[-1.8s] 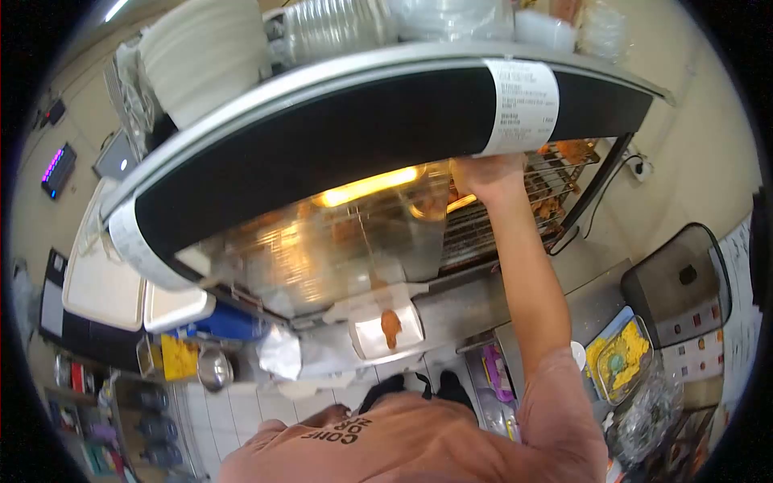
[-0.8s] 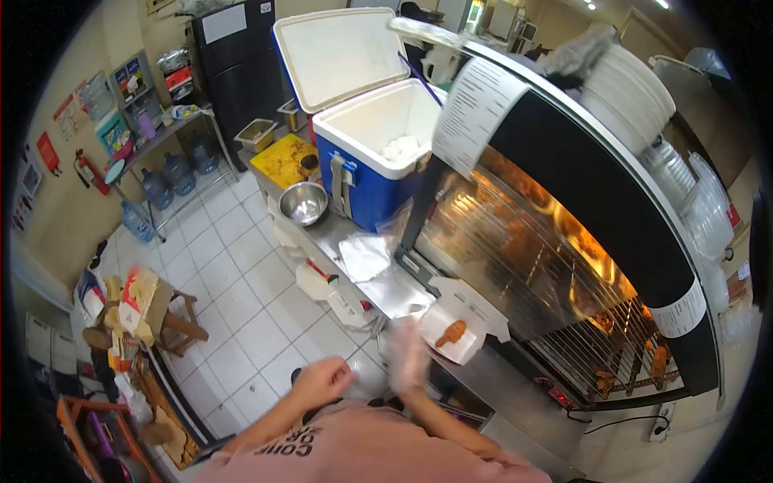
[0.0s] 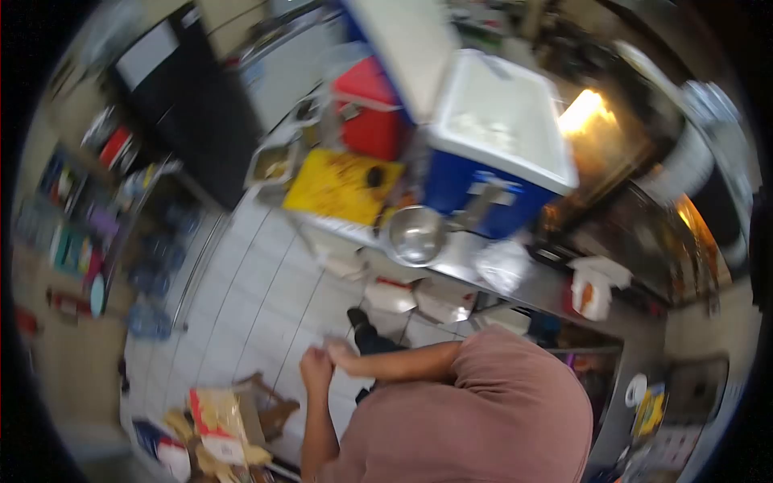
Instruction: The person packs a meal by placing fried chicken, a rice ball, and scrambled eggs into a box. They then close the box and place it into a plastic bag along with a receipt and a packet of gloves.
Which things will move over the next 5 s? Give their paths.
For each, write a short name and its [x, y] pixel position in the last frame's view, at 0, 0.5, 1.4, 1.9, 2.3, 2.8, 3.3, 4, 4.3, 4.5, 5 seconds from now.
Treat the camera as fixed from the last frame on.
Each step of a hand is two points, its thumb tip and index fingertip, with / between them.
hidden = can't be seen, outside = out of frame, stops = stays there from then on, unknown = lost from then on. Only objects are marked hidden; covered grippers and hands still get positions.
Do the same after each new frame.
left hand: [326, 351]/[325, 357] [190, 258]/[191, 253] [210, 108]/[223, 107] [236, 108]/[248, 123] [221, 122]/[235, 134] [228, 175]/[244, 192] [343, 314]/[378, 327] [540, 352]/[541, 353] [561, 359]/[556, 359] [549, 371]/[547, 369] [624, 339]/[626, 328]
right hand: [320, 341]/[324, 348] [191, 266]/[196, 269] [205, 120]/[210, 118] [212, 131]/[217, 131] [200, 139]/[203, 138] [194, 187]/[199, 184] [268, 306]/[273, 311] [557, 372]/[554, 370] [592, 396]/[587, 385] [627, 397]/[622, 388] [689, 334]/[691, 327]

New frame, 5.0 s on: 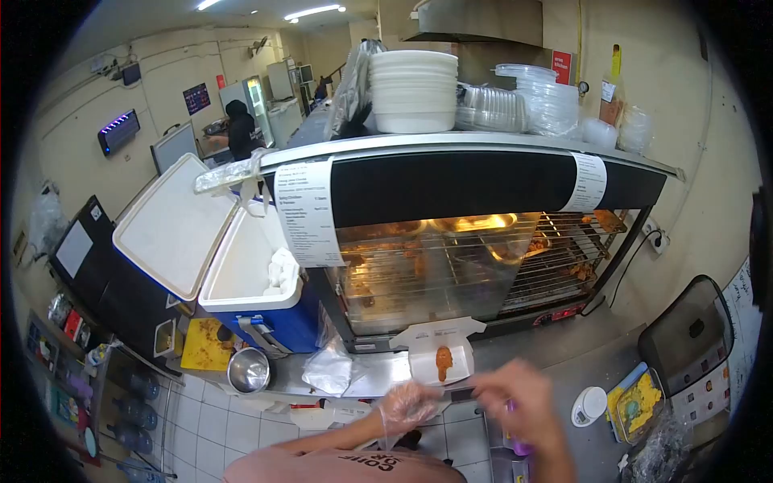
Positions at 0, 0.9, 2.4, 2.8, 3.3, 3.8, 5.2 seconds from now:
blue cooler lid: [176, 226] [176, 226] [184, 228] [247, 216] [256, 253] stops
red cooler lid: [188, 261] [188, 261] [188, 261] [188, 261] [195, 251] [188, 245] [185, 235]
left hand: [432, 411]/[436, 397] [299, 66]/[297, 70] [162, 263]/[159, 265] [196, 266]/[189, 244] [182, 260]/[179, 261] [174, 241]/[186, 241] [145, 247]/[153, 244]
right hand: [485, 390]/[480, 379] [489, 427]/[482, 422] [219, 342]/[217, 335] [175, 246]/[182, 224] [177, 297]/[192, 279] [182, 270]/[189, 248] [181, 265]/[175, 242]

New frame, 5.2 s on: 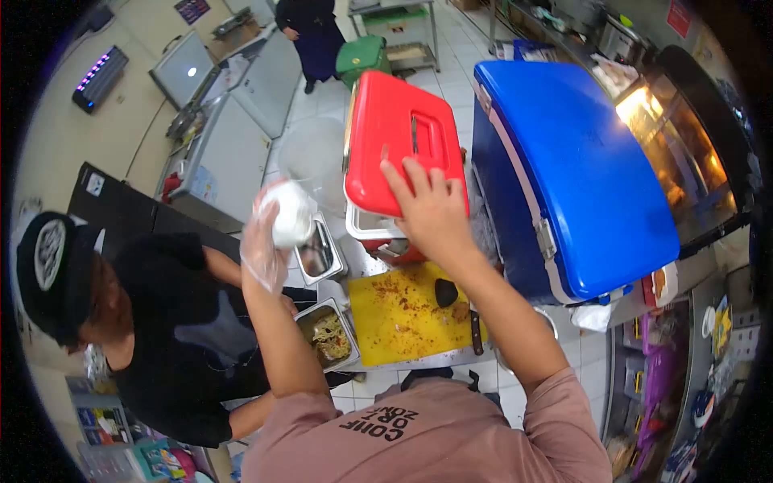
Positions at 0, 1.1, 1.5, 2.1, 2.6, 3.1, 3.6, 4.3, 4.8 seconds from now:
white and red cardboard meal box: [659, 285] [659, 285] [663, 275] [647, 276] [670, 299] [703, 359] [712, 361] stops
red cooler lid: [405, 142] [478, 186] [478, 186] hidden hidden hidden hidden hidden hidden
wrapped white rice ball: [287, 214] [649, 368] [653, 278] [632, 274] [659, 293] [701, 354] [711, 355] stops
long printed receipt: hidden hidden hidden [719, 341] [699, 373] stops
small teal scoop: hidden hidden hidden hidden [721, 325] [721, 325] [721, 325] [731, 311] [722, 312]
fried chicken drumstick: [659, 281] [659, 281] [654, 279] [646, 277] [667, 305] [700, 370] [709, 371] stops
left hand: [276, 201]/[283, 183] [624, 384]/[617, 359] [643, 289]/[632, 283] [620, 293]/[620, 281] [651, 286]/[650, 277] [702, 340]/[699, 333] [720, 319]/[714, 317] [722, 312]/[720, 306] [725, 305]/[722, 302]
right hand: [404, 213]/[390, 165] [657, 368]/[655, 362] [658, 281]/[665, 271] [715, 363]/[717, 358] [697, 375]/[699, 377] [696, 379]/[699, 375] [741, 328]/[739, 329] [731, 317]/[731, 315] [726, 314]/[726, 318]

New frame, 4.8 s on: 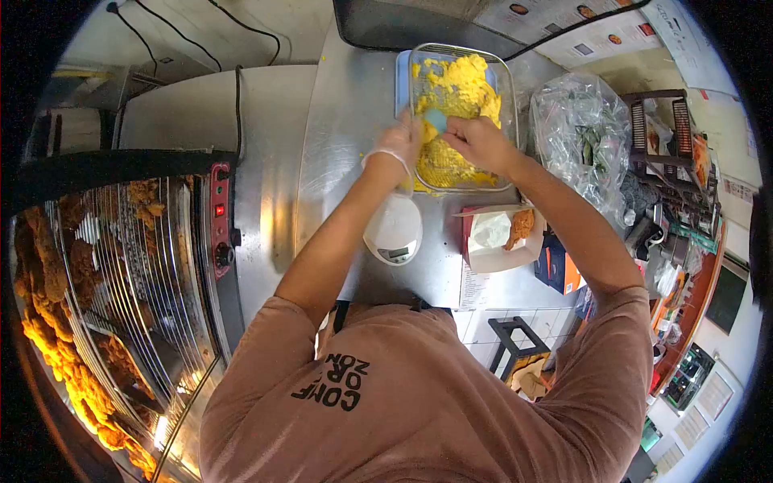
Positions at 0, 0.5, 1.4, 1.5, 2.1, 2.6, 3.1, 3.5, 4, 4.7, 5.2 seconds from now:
small teal scoop: [436, 120] [477, 136] [516, 233] [538, 237] [460, 115] stops
brown sauce packet: hidden hidden hidden hidden hidden hidden hidden [675, 177] [658, 210] [608, 283] [541, 269]
left hand: [417, 122]/[408, 111] [396, 151]/[382, 135] [474, 246]/[464, 244] [472, 249]/[455, 248] [341, 337]/[337, 329] [406, 372]/[398, 367] [381, 364]/[372, 358] [379, 352]/[379, 348] unknown
right hand: [444, 136]/[455, 135] [504, 146]/[503, 154] [524, 277]/[527, 276] [538, 287]/[542, 283] [590, 149]/[596, 136] [611, 151]/[609, 140] [618, 256]/[636, 247] [674, 182]/[674, 184] unknown

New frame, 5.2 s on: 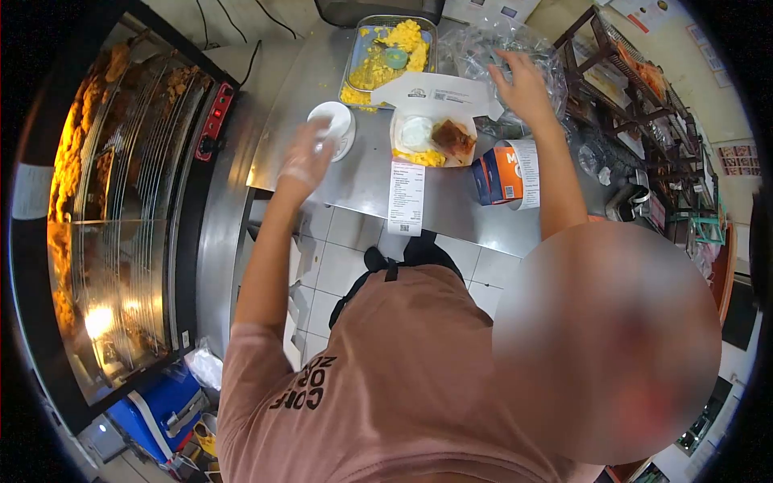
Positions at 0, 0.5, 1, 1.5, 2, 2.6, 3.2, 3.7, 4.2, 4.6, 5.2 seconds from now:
white and red cardboard meal box: [434, 133] [420, 136] [429, 143] [415, 141] [413, 141] [414, 146] [414, 145] [412, 138] [398, 119] [423, 144] [407, 145]
wrapped white rice ball: [414, 132] hidden hidden hidden [395, 133] hidden hidden hidden hidden hidden hidden
brown sauce packet: [453, 138] hidden hidden hidden [425, 135] hidden hidden hidden hidden hidden hidden
left hand: [333, 143]/[327, 122] [392, 143]/[411, 123] [410, 142]/[399, 129] [390, 141]/[387, 107] [392, 105]/[388, 117] [396, 161]/[412, 124] [393, 160]/[418, 138] [393, 144]/[407, 112] [388, 175]/[402, 148] [401, 166]/[425, 140] [403, 154]/[402, 135]
right hand: [491, 68]/[498, 52] [448, 133]/[470, 111] [437, 145]/[474, 130] [431, 152]/[458, 131] [460, 115]/[451, 132] [423, 166]/[435, 132] [428, 174]/[414, 144] [410, 178]/[412, 141] [477, 103]/[489, 103] [448, 151]/[485, 146] [418, 208]/[432, 199]

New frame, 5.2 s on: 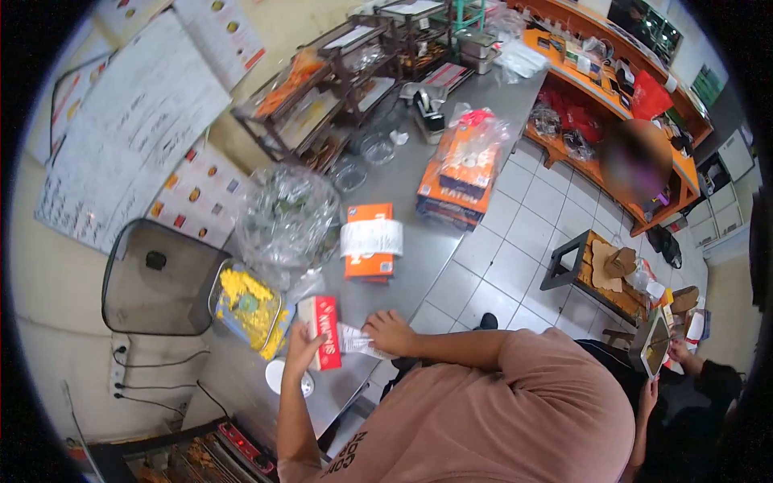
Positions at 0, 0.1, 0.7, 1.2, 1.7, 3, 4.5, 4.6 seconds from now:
white and red cardboard meal box: [319, 332] [320, 341] [472, 261] [535, 75] [502, 81] [501, 89] stops
long printed receipt: [359, 342] [360, 329] [490, 239] [513, 150] [521, 111] stops
left hand: [323, 341]/[308, 335] [324, 346]/[309, 344] [503, 293]/[458, 262] [542, 82]/[526, 67] [510, 93]/[500, 82] [492, 80]/[473, 89] [491, 90]/[491, 104] [493, 93]/[484, 101]
right hand: [372, 344]/[369, 330] [374, 335]/[370, 323] [522, 243]/[515, 241] [519, 104]/[515, 99] [521, 81]/[514, 73] [510, 68]/[504, 76] [512, 78]/[502, 76] [516, 81]/[504, 72]

